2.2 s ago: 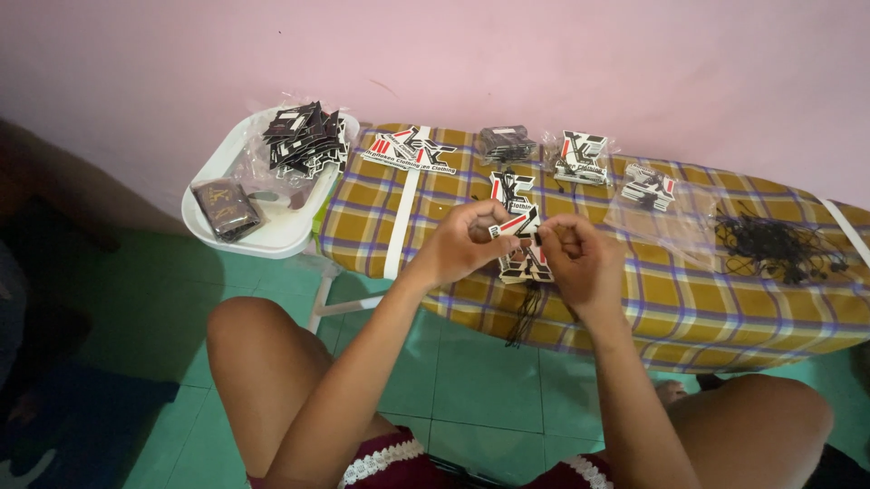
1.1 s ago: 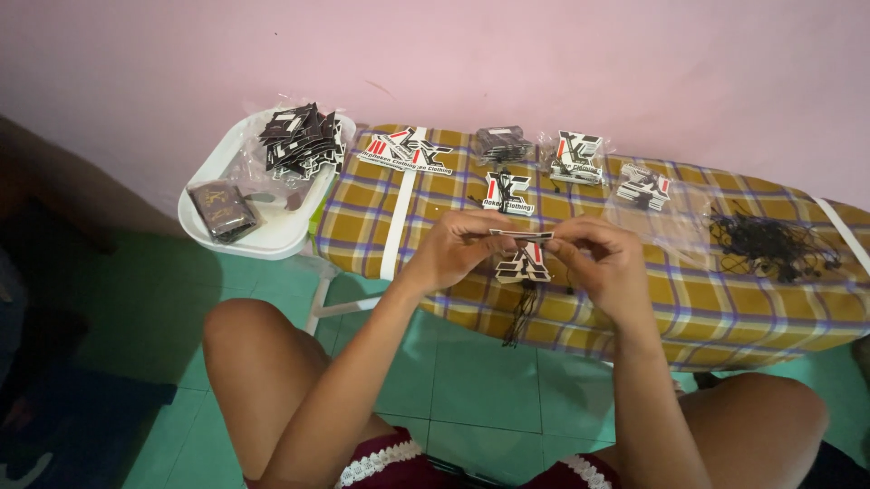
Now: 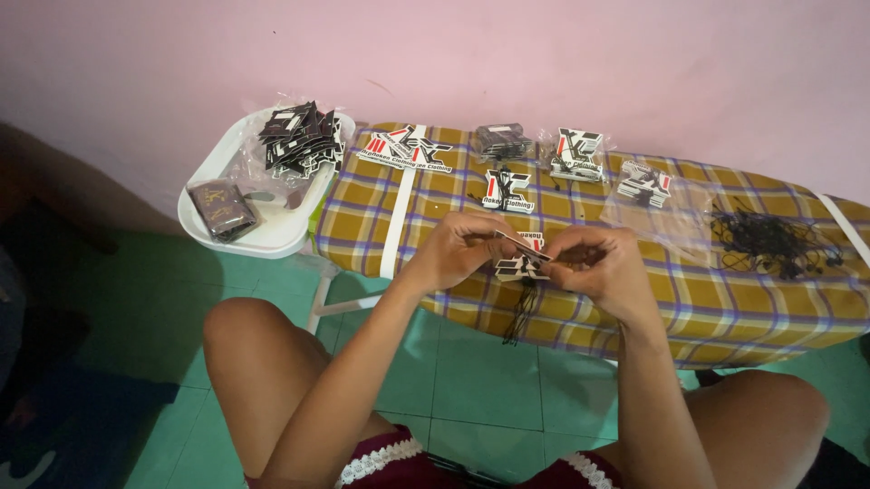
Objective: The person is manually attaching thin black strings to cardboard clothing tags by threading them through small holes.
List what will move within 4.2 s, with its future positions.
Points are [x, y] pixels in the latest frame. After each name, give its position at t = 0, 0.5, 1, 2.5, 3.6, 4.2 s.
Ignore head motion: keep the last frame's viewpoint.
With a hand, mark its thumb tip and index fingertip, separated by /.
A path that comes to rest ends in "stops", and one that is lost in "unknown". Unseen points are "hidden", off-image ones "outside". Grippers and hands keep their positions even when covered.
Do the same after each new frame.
thin black string: [541, 261] [537, 259] [536, 268] [537, 296] hidden hidden
left hand: [518, 247]/[523, 251] [516, 245]/[519, 251] [515, 249]/[516, 255] [533, 226]/[533, 219] [515, 283]/[513, 271] [514, 287]/[506, 268]
right hand: [542, 274]/[548, 262] [543, 267]/[553, 258] [542, 273]/[534, 244] [573, 339]/[551, 293] [543, 290]/[536, 263] [546, 296]/[544, 267]

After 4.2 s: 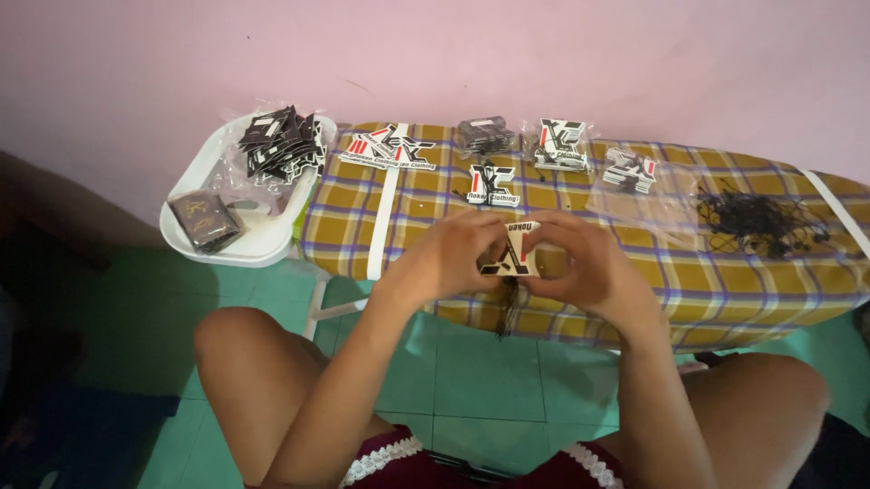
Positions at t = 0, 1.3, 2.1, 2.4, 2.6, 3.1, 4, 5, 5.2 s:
stack of strung clothing tags: [511, 251] [525, 238] stops
left hand: [498, 281]/[489, 262] [514, 274]/[505, 257] stops
right hand: [531, 288]/[526, 259] [517, 277]/[524, 223] [526, 265]/[529, 220] [528, 266]/[530, 221] [528, 263]/[532, 221] [520, 264]/[526, 224] stops

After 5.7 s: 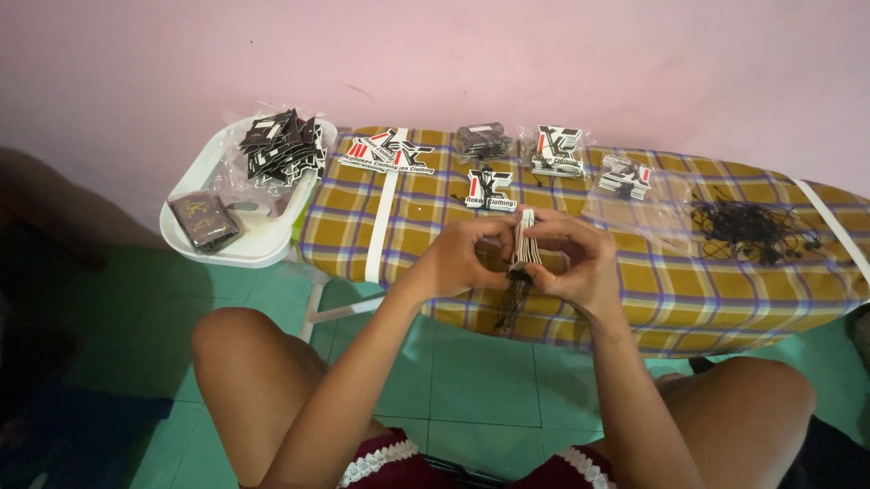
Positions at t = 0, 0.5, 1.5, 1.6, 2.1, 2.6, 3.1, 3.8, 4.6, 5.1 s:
stack of strung clothing tags: [525, 242] [524, 244] [527, 244] [526, 244] [530, 245] [529, 245] [526, 243] [512, 257] stops
left hand: [510, 281]/[501, 261] [513, 281]/[503, 262] [512, 285]/[503, 263] [512, 285]/[503, 264] [514, 284]/[504, 265] [515, 286]/[507, 266] [516, 286]/[508, 266] [503, 289]/[484, 266] [506, 277]/[498, 256] [506, 282]/[496, 261]
right hand: [519, 265]/[528, 233] [521, 266]/[528, 233] [516, 265]/[529, 234] [518, 265]/[531, 234] [523, 263]/[534, 234] [520, 264]/[532, 234] [514, 268]/[529, 233] [533, 288]/[532, 252] [546, 284]/[531, 235] [532, 278]/[516, 234]

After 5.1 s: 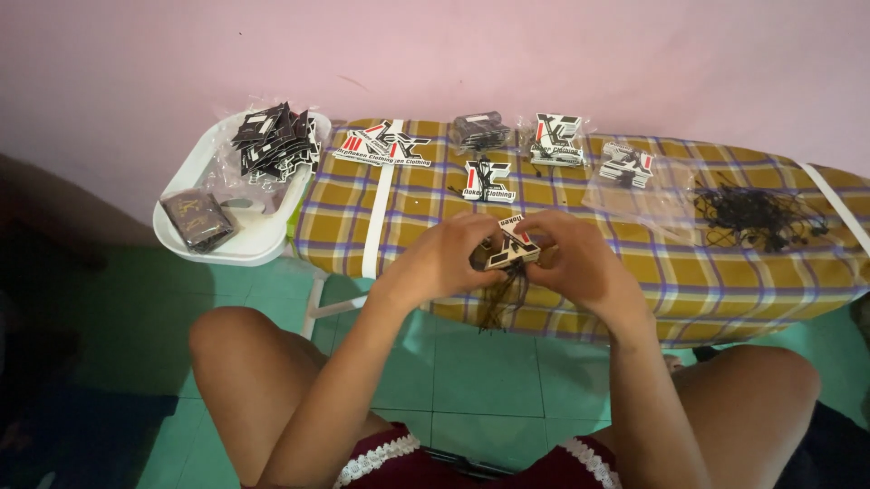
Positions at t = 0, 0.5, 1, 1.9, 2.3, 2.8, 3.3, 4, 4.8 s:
white printed clothing tag: hidden hidden hidden hidden hidden hidden [371, 153] [372, 160] [480, 205]
thin black string: hidden hidden hidden hidden hidden hidden [812, 232] [764, 236] [533, 244]
left hand: [500, 275]/[490, 254] [495, 275]/[500, 251] [399, 159]/[384, 122] [392, 178]/[381, 149] [390, 168]/[379, 144] [385, 173]/[368, 165] [380, 180]/[367, 165] [374, 173]/[367, 155] [470, 215]/[505, 229]
right hand: [528, 270]/[511, 226] [520, 284]/[513, 245] [523, 280]/[520, 242] [549, 269]/[549, 213] [736, 219]/[743, 207] [750, 231]/[758, 227] [869, 204]/[863, 205] [806, 200]/[802, 209] [540, 241]/[533, 247]

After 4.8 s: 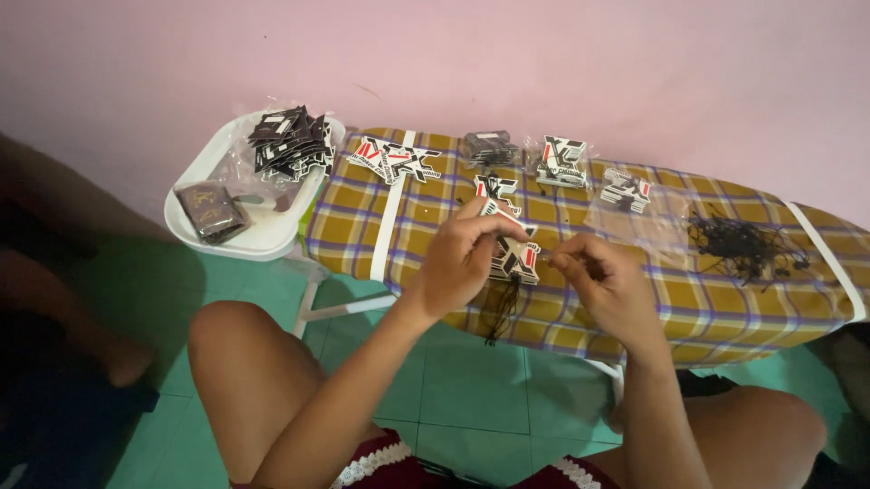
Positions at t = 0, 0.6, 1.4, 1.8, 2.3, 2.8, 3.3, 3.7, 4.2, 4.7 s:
white printed clothing tag: [500, 217] [521, 245] [515, 240] [519, 247] [514, 235] [535, 249] [535, 261] [488, 222] [509, 215] [519, 239]
thin black string: [546, 258] [549, 265] [548, 259] [534, 267] [531, 254] [539, 263] [531, 276] [507, 238] [514, 265] hidden
left hand: [490, 226]/[523, 242] [537, 272]/[540, 265] [534, 264]/[530, 262] [534, 268]/[531, 267] [502, 238]/[525, 219] [508, 260]/[536, 265] [503, 269]/[525, 295] [486, 221]/[493, 239] [506, 210]/[510, 185] [523, 228]/[533, 233]
right hand: [554, 256]/[546, 261] [557, 253]/[553, 257] [552, 260]/[556, 250] [533, 272]/[536, 268] [533, 259]/[536, 252] [540, 264]/[551, 258] [546, 290]/[548, 275] [578, 251]/[587, 262] [559, 356]/[566, 343] [548, 380]/[533, 330]

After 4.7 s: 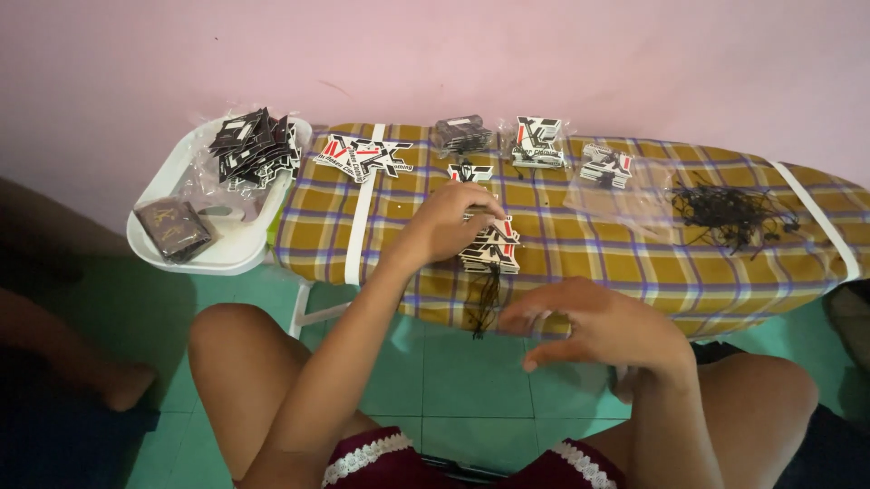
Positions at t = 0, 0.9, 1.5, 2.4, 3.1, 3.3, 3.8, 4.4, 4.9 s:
stack of strung clothing tags: [491, 253] [477, 253] [484, 250] [506, 271] [513, 259] [525, 255] [515, 214] [504, 211] [490, 212]
left hand: [494, 217]/[505, 220] [465, 270]/[475, 252] [481, 278]/[469, 259] [495, 303]/[488, 262] [490, 270]/[488, 260] [497, 261]/[504, 251] [479, 234]/[489, 220] [482, 218]/[482, 209] [480, 237]/[474, 220]
right hand: [523, 371]/[504, 321] [503, 288]/[492, 260] [504, 278]/[493, 272] [515, 301]/[528, 279] [515, 288]/[523, 269] [525, 284]/[525, 261] [503, 299]/[542, 183] [508, 262]/[497, 281] [516, 253]/[501, 276]

